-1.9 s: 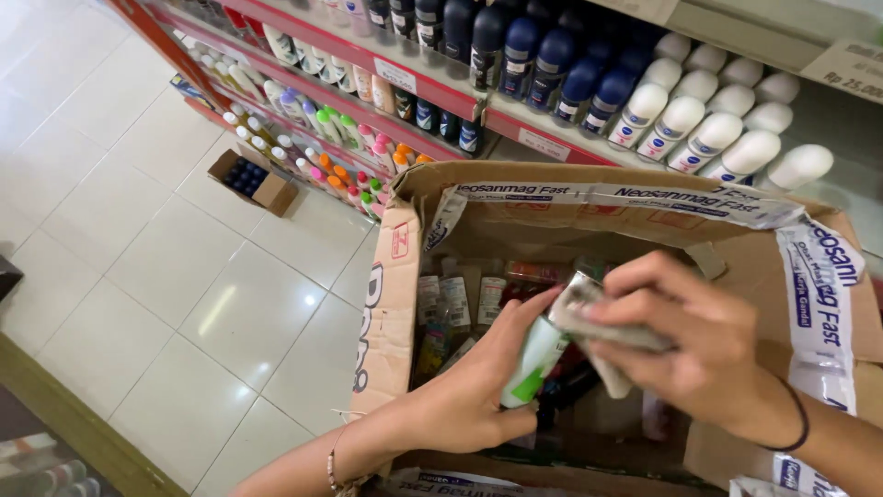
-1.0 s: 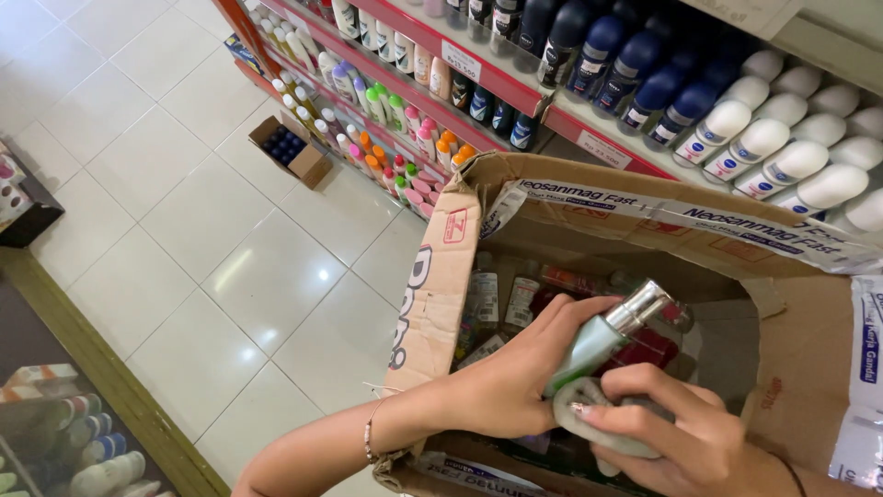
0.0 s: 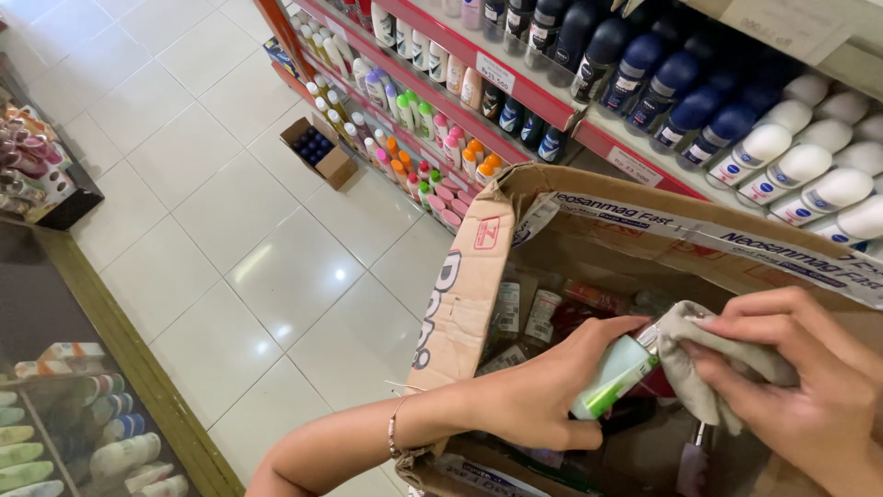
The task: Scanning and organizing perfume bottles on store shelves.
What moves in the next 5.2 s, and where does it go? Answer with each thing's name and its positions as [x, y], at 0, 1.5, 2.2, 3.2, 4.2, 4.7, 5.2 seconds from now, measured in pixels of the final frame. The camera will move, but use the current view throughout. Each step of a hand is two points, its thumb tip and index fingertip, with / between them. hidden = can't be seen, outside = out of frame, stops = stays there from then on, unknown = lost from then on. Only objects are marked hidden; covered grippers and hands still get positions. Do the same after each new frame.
mint green perfume bottle with silver cap: [624, 367] [626, 397] [624, 361] [625, 388] [631, 413] [628, 412] [627, 390]
grey wiping cloth: [706, 366] [701, 393] [643, 441] [673, 449] [713, 423] [726, 390] [661, 428]
left hand: [596, 432]/[645, 317] outside/[649, 304] [615, 465]/[615, 283] [594, 474]/[609, 277] outside/[639, 307] outside/[643, 316] [607, 485]/[641, 305]
right hand: [691, 354]/[715, 315] [674, 410]/[693, 360] [647, 456]/[674, 425] [660, 467]/[688, 451] [668, 407]/[720, 395] [693, 378]/[746, 367] [656, 463]/[636, 447]

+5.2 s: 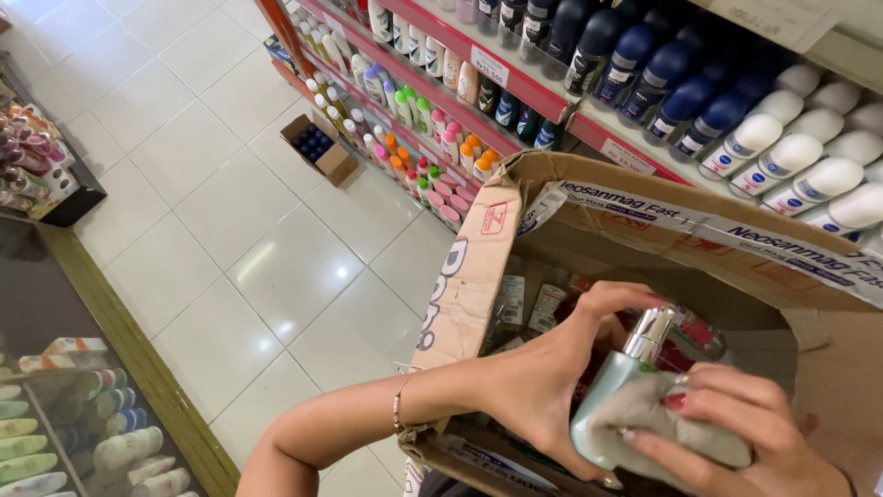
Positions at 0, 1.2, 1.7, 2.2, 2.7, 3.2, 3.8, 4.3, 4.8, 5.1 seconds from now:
mint green perfume bottle with silver cap: [624, 382] [615, 351] [618, 385] [619, 359] [630, 367] [634, 396] [652, 391] [654, 432] [644, 381] [654, 387]
grey wiping cloth: [662, 421] [649, 409] [690, 332] [690, 315] [703, 321] [687, 348] [685, 441] [730, 390] [722, 354] [735, 355]
left hand: [605, 479]/[636, 297] [620, 437]/[626, 282] [621, 462]/[645, 300] [616, 414]/[651, 298] [631, 447]/[634, 287] [621, 465]/[639, 295] outside/[666, 311] outside/[686, 341] [632, 447]/[687, 327] [635, 458]/[700, 347]
right hand: [658, 456]/[636, 440] [672, 428]/[644, 414] [668, 350]/[661, 329] [631, 355]/[675, 280] [670, 357]/[683, 284] [663, 363]/[658, 326] [685, 464]/[686, 430] [714, 406]/[709, 365] [672, 375]/[685, 333] [681, 382]/[692, 319]

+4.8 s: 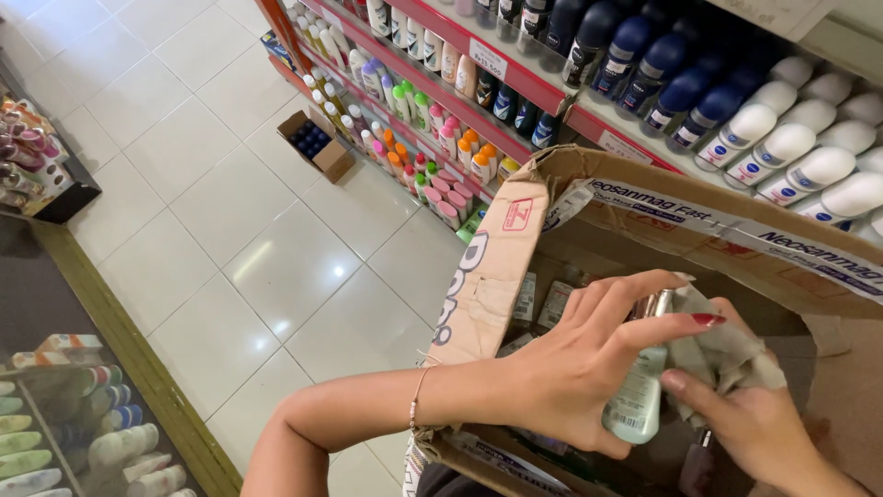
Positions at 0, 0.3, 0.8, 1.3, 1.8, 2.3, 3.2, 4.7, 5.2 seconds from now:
mint green perfume bottle with silver cap: [642, 373] [651, 378] [633, 351] [629, 383] [625, 363] [617, 345] [628, 329] [610, 339] [565, 271]
grey wiping cloth: [720, 348] [733, 348] [746, 347] [696, 357] [643, 453] [637, 427] [793, 299] [663, 292] [644, 337]
left hand: [630, 440]/[683, 316] [633, 450]/[696, 336] [650, 448]/[629, 279] [629, 470]/[642, 283] [618, 454]/[631, 275] [616, 442]/[648, 276] [622, 415]/[649, 259] [615, 368]/[596, 305] [564, 267]/[585, 260]
right hand: [670, 370]/[683, 328] [680, 376]/[690, 314] [710, 351]/[746, 328] [684, 375]/[671, 339] [653, 483]/[623, 457] [628, 445]/[597, 425] [734, 295]/[791, 271] [641, 322]/[631, 310] [614, 346]/[635, 309]

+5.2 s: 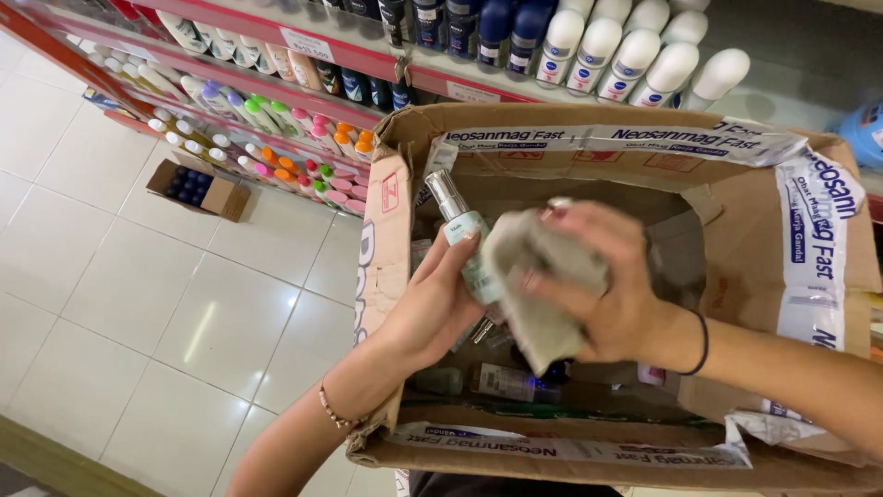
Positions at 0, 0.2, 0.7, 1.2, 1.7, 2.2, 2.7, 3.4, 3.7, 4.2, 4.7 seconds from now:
mint green perfume bottle with silver cap: [468, 242] [474, 233] [467, 234] [438, 244] [540, 319] [537, 312] [487, 273] [536, 369] [531, 323] [500, 282] [498, 276]
grey wiping cloth: hidden [499, 298] [530, 271] [575, 231] [560, 274] [581, 281] [632, 235] [619, 320] [631, 255] [545, 255] [549, 251]
red checked cloth: [569, 296] [569, 296] [569, 296] [569, 296] [569, 296] [569, 296] [569, 296] [569, 296] [569, 296] [569, 296] [551, 305]
left hand: [465, 239]/[482, 225] [478, 230]/[545, 247] [466, 241]/[505, 234] [425, 246]/[477, 214] [550, 341]/[563, 299] [544, 330]/[556, 288] [519, 291]/[498, 253] [535, 355]/[553, 321] [548, 342]/[543, 283] [510, 301]/[510, 268] [483, 270]/[510, 252]
right hand: [522, 300]/[522, 262] [501, 339]/[458, 334] [567, 314]/[521, 296] [584, 265]/[571, 215] [569, 273]/[565, 282] [565, 248]/[569, 284] [624, 206]/[604, 211] [536, 358]/[521, 300] [551, 268]/[562, 237] [544, 304]/[542, 265] [575, 303]/[568, 272]

